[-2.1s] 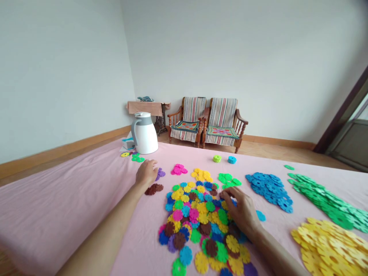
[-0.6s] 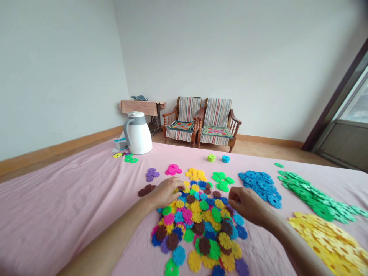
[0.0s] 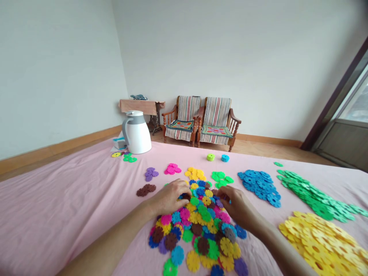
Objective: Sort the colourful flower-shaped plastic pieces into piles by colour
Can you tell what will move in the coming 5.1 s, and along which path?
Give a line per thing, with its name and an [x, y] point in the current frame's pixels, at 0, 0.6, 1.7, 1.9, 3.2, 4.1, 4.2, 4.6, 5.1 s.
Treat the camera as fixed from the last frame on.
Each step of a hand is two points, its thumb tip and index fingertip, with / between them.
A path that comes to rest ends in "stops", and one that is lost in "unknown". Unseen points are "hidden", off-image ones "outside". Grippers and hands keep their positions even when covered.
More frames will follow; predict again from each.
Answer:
green flower piece: hidden hidden [207, 185] [207, 185] [207, 185] [209, 184] [220, 183] [222, 181] [221, 179]
left hand: [189, 202]/[193, 199] [190, 201]/[193, 201] [154, 167]/[155, 165] [169, 173]/[172, 172] [190, 198]/[192, 194] stops
right hand: [224, 201]/[218, 201] [224, 206]/[217, 205] [215, 192]/[211, 193] [212, 193]/[210, 189] [222, 192]/[215, 191] [212, 192]/[206, 180] [221, 186]/[217, 177] [227, 188]/[219, 183] [220, 187]/[215, 181]

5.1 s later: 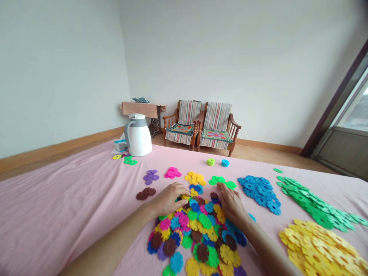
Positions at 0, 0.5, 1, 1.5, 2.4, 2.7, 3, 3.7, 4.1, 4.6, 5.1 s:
brown flower piece: [214, 196] [209, 203] [218, 201] [215, 205] [212, 206] [208, 200] [200, 204] [138, 189] stops
left hand: [190, 203]/[193, 199] [188, 195]/[190, 198] [186, 191]/[190, 193] [188, 192]/[186, 198] [192, 200]/[189, 205] [194, 200]/[196, 197] [199, 207]/[201, 207] [136, 187]/[135, 189] [168, 199]/[171, 201] [178, 207]/[191, 203] [181, 209]/[190, 205]
right hand: [220, 193]/[215, 186] [214, 205]/[205, 198] [222, 196]/[217, 193] [217, 202]/[213, 198] [214, 209]/[213, 207] [211, 201]/[213, 205] [204, 207]/[204, 210] [212, 200]/[209, 201] [205, 210]/[201, 206] [210, 215]/[206, 213] [210, 208]/[207, 208]

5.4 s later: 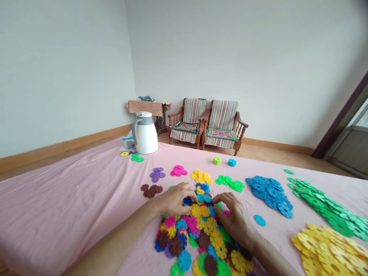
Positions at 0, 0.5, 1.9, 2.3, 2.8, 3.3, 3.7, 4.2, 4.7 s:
left hand: [189, 209]/[198, 204] [189, 209]/[202, 204] [194, 201]/[205, 206] [195, 201]/[205, 206] [192, 202]/[201, 209] [189, 201]/[198, 209] [187, 198]/[197, 205] stops
right hand: [218, 206]/[214, 207] [217, 205]/[214, 206] [217, 203]/[215, 207] [217, 204]/[216, 207] [217, 205]/[215, 211] [228, 198]/[226, 203] [226, 199]/[225, 205] [223, 202]/[222, 207] [221, 203]/[218, 204]

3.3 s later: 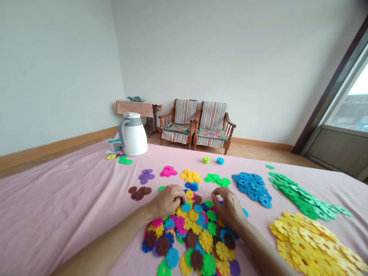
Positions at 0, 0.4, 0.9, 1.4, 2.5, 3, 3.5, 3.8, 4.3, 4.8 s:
dark blue flower piece: [194, 187] [194, 187] [194, 187] [194, 187] [197, 188] [199, 188] [199, 187] [199, 185] [185, 188] [169, 185]
green flower piece: [162, 189] [162, 189] [162, 189] [162, 189] [162, 189] [164, 190] [166, 191] [175, 199] [179, 207] [179, 207]
left hand: [178, 200]/[186, 207] [176, 198]/[185, 204] [177, 198]/[185, 205] [176, 196]/[184, 202] [182, 196]/[189, 191] [171, 185]/[179, 185] [162, 189]/[169, 193] [172, 197]/[179, 201] [182, 190]/[183, 189] [169, 182]/[170, 181]
right hand: [215, 195]/[214, 199] [213, 196]/[212, 202] [210, 199]/[209, 204] [209, 199]/[206, 201] [202, 187]/[200, 187] [202, 187]/[199, 187] [202, 187]/[200, 186] [203, 184]/[201, 185] [189, 189]/[187, 186] [199, 185]/[197, 184]

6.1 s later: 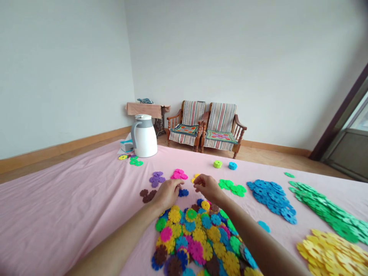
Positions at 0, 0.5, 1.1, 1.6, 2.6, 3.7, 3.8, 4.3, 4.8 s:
brown flower piece: [195, 207] [195, 207] [195, 207] [195, 206] [179, 185] [155, 191] stops
yellow flower piece: hidden hidden [174, 216] [174, 216] [174, 216] [175, 216] [176, 212] [178, 204] [189, 190]
left hand: [178, 187]/[186, 183] [179, 189]/[186, 187] [179, 189]/[186, 186] [179, 189]/[186, 188] [185, 188]/[186, 190] [174, 225]/[180, 212] [175, 222]/[180, 212] [178, 209]/[182, 214] [190, 195]/[194, 193]
right hand: [198, 187]/[194, 185] [206, 206]/[203, 201] [205, 189]/[202, 187] [200, 209]/[192, 208] [201, 194]/[199, 193] [231, 199]/[230, 197] [229, 200]/[229, 199] [228, 202]/[227, 200] [223, 204]/[220, 207]

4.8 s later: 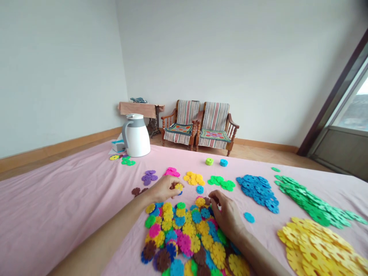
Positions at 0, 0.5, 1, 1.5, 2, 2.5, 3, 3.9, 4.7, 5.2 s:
yellow flower piece: [179, 187] [194, 177] stops
light blue flower piece: [200, 189] [200, 189] [201, 190] [208, 193] [230, 193] hidden hidden hidden hidden hidden
dark blue flower piece: hidden hidden hidden hidden [228, 208] [228, 208] [228, 207] [177, 189] stops
left hand: [181, 192]/[185, 190] [192, 177]/[196, 174] [200, 193]/[200, 195] [205, 190]/[209, 193] [193, 197]/[193, 200] [182, 195]/[182, 197] [184, 200]/[185, 204] [172, 187]/[171, 192] [174, 189]/[176, 191] [174, 190]/[176, 192]
right hand: [212, 199]/[209, 202] [215, 199]/[211, 202] [215, 200]/[211, 201] [214, 196]/[213, 195] [232, 191]/[231, 191] [240, 208]/[235, 207] [234, 210]/[231, 206] [216, 195]/[216, 198] [245, 224]/[237, 216] [247, 212]/[244, 209]

